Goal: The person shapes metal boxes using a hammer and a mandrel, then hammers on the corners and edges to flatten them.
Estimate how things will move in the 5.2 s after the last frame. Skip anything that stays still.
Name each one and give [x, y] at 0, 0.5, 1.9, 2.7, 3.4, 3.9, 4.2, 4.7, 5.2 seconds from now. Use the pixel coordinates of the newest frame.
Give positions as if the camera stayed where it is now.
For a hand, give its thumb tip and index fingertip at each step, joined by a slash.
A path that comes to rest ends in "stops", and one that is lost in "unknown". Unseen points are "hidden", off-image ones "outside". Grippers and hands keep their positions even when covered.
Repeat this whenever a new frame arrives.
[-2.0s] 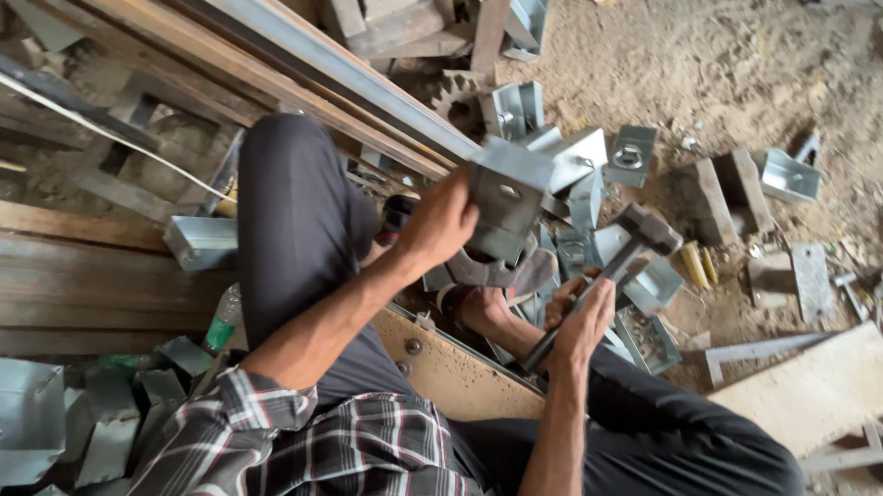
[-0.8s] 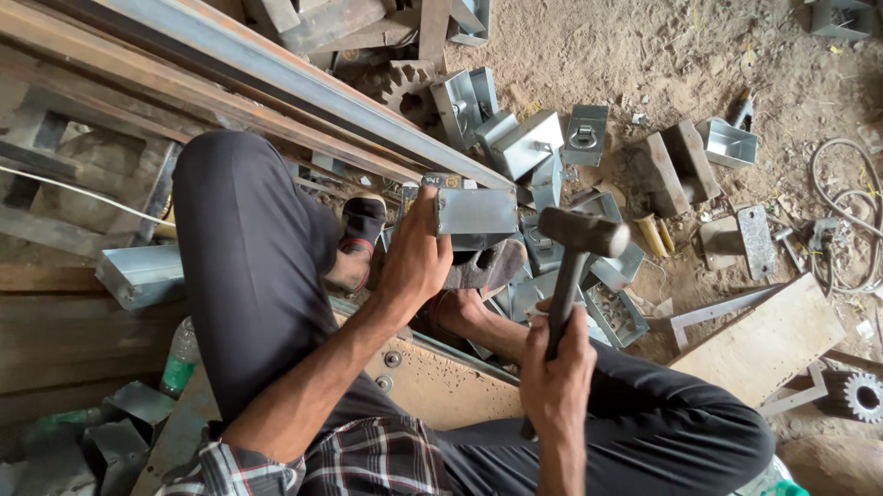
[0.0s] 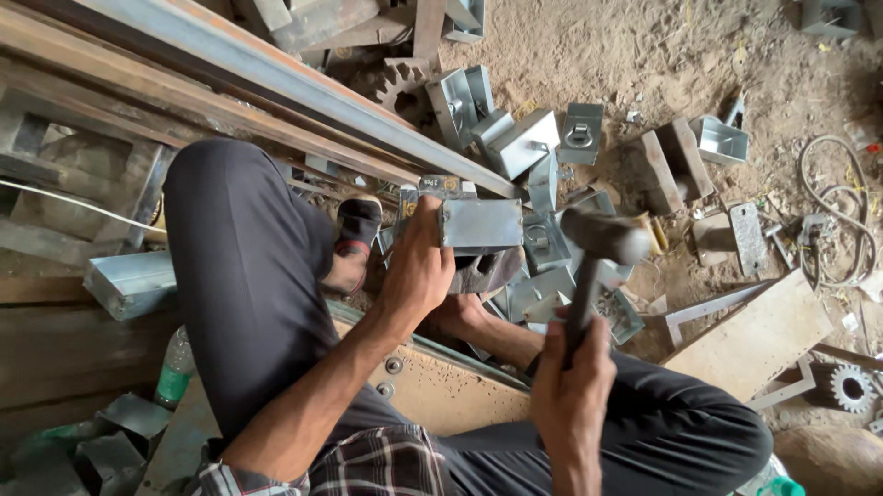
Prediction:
galvanized metal box: [481, 223] [482, 225] [484, 236] [483, 242] [484, 239] [489, 235] [487, 237] [491, 242] [494, 237]
ball-peen hammer: [586, 282] [534, 281] [567, 252] [558, 259] [582, 267] [575, 274] [674, 319] [654, 307] [564, 321]
left hand: [448, 232]/[445, 209] [447, 234]/[436, 203] [450, 244]/[446, 221] [452, 248]/[449, 222] stops
right hand: [558, 326]/[565, 323] [526, 337]/[544, 323] [554, 303]/[559, 305] [542, 298]/[547, 306] [562, 313]/[562, 324] [554, 325]/[557, 328] [605, 355]/[613, 352] [613, 356]/[614, 355] [544, 359]/[550, 365]

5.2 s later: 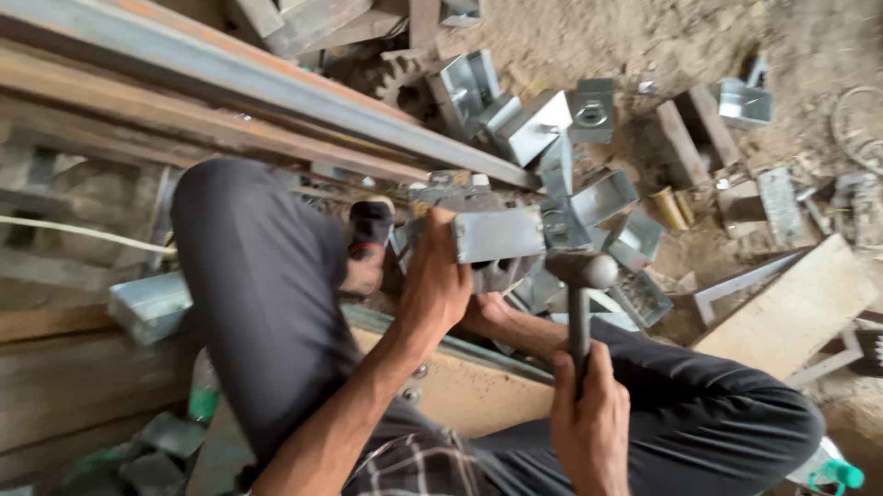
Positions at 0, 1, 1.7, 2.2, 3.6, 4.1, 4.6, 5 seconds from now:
galvanized metal box: [498, 234] [497, 234] [492, 228] [472, 240] [487, 231] [486, 231] [471, 247] [468, 247]
ball-peen hammer: [578, 314] [611, 335] [541, 291] [567, 312] [563, 253] [539, 261] [588, 306] [540, 305]
left hand: [461, 247]/[455, 223] [462, 240]/[456, 223] [473, 239]/[455, 225] [483, 239]/[442, 228] [479, 256]/[466, 219] [490, 265]/[467, 213] [488, 218]/[492, 186] [488, 219]/[494, 184]
right hand: [560, 355]/[567, 360] [564, 373]/[574, 370] [531, 345]/[534, 349] [560, 330]/[544, 337] [553, 285]/[561, 301] [531, 296]/[542, 301] [565, 338]/[561, 339] [533, 327]/[540, 326]

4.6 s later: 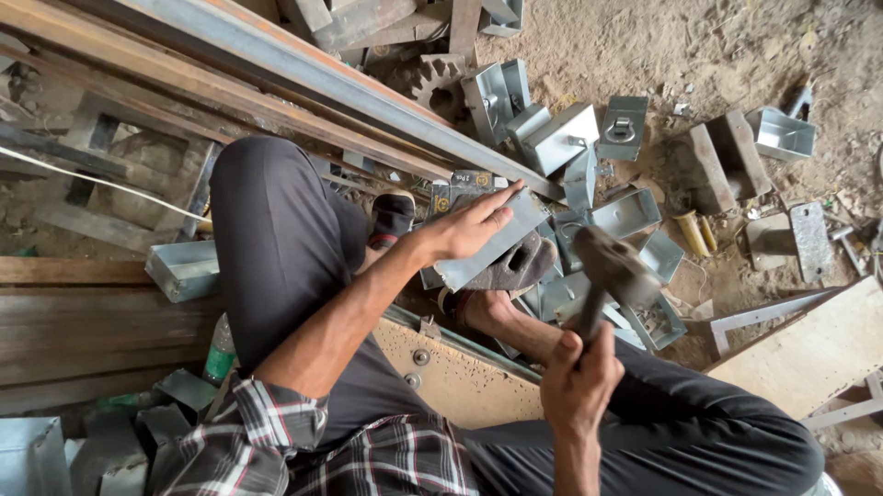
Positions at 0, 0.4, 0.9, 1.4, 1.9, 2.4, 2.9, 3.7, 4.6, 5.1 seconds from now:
galvanized metal box: [490, 237] [487, 236] [490, 235] [502, 244] [515, 202] [468, 214] [490, 209] [497, 209] [498, 221] [495, 222]
ball-peen hammer: [596, 300] [550, 295] [518, 301] [576, 295] [542, 292] [546, 292] [543, 297] [554, 290] [611, 272] [607, 265]
left hand: [509, 210]/[517, 181] [508, 210]/[518, 179] [506, 210]/[518, 180] [522, 253]/[487, 208] [522, 248]/[495, 153] [389, 181]/[500, 161] [431, 163]/[511, 152] [502, 237]/[521, 218] [488, 204]/[455, 155] [491, 206]/[448, 158]
right hand: [569, 328]/[567, 331] [540, 315]/[548, 316] [534, 332]/[542, 328] [564, 313]/[556, 323] [531, 314]/[540, 316] [535, 312]/[541, 318] [533, 312]/[537, 315] [549, 306]/[538, 317] [593, 303]/[585, 320] [593, 296]/[577, 317]

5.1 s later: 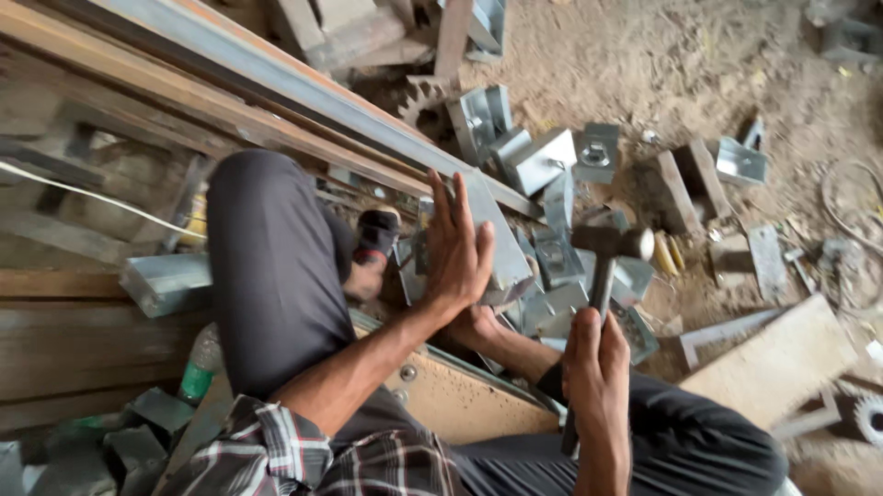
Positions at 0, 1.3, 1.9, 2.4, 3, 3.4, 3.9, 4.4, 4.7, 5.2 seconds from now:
galvanized metal box: [495, 237] [505, 158] [495, 175] [511, 229] [512, 238] [515, 242] [517, 242] stops
ball-peen hammer: [603, 284] [522, 311] [521, 318] stops
left hand: [493, 221]/[453, 172] [459, 177]/[505, 135] [490, 211]/[480, 128] [513, 278]/[494, 207] [504, 282]/[499, 208] [509, 281]/[501, 225] [510, 281]/[496, 229] [525, 284]/[487, 215] [529, 256]/[490, 228] [528, 256]/[490, 231]
right hand: [589, 313]/[572, 333] [517, 329]/[520, 341] [514, 332]/[512, 345] [507, 331]/[524, 297] stops

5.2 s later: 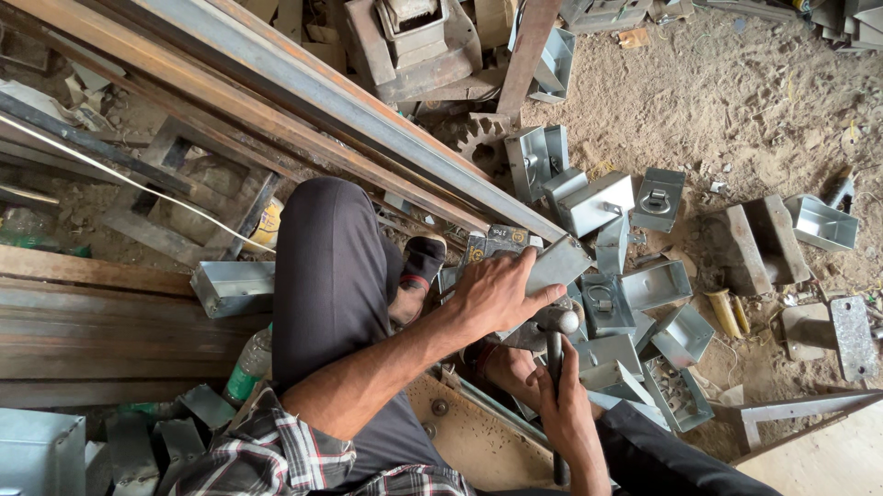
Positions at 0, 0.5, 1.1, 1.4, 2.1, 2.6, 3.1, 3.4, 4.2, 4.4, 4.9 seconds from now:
galvanized metal box: [553, 271] [552, 272] [553, 272] [555, 273] [552, 272] [551, 271] [553, 272] [552, 272] [557, 274] [553, 270] [528, 264]
left hand: [561, 292]/[524, 264] [561, 292]/[526, 264] [561, 292]/[527, 264] [560, 293]/[526, 266] [560, 292]/[527, 262] [559, 293]/[527, 261] [560, 292]/[527, 260] [561, 292]/[526, 262] [563, 297]/[532, 256] [557, 304]/[531, 254] [530, 249]/[513, 238]

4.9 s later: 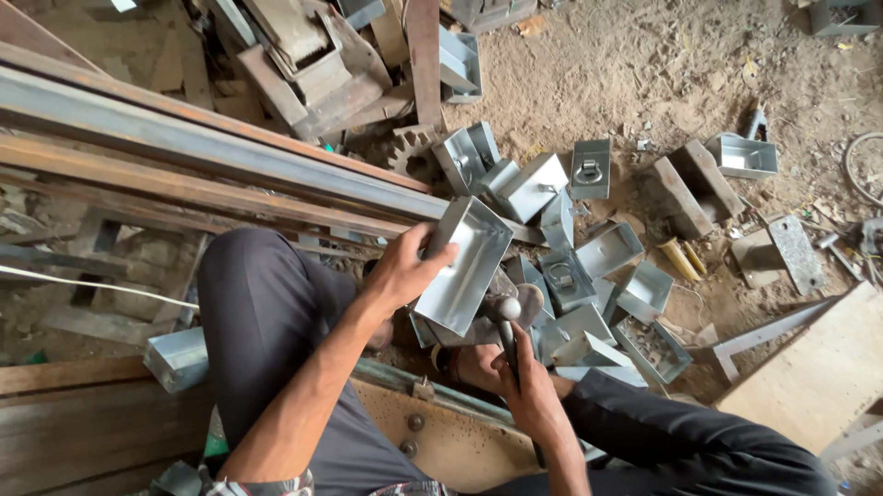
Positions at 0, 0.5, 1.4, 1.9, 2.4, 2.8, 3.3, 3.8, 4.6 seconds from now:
galvanized metal box: [462, 265] [423, 222] [476, 265] [480, 270] [486, 271] stops
ball-peen hammer: [508, 343] [511, 343] [547, 330] [569, 331] [560, 306] [532, 332] [541, 320] [534, 313] [540, 294]
left hand: [457, 250]/[445, 242] [375, 219]/[432, 188] [493, 314]/[463, 219] [493, 326]/[470, 228] [497, 326]/[474, 228] stops
right hand: [502, 365]/[514, 320] [505, 366]/[516, 324] [539, 342]/[558, 318] [561, 350]/[586, 313] [547, 333]/[566, 291] [530, 353]/[550, 313] [539, 338]/[560, 300] [532, 331]/[550, 291] [532, 317]/[547, 279]

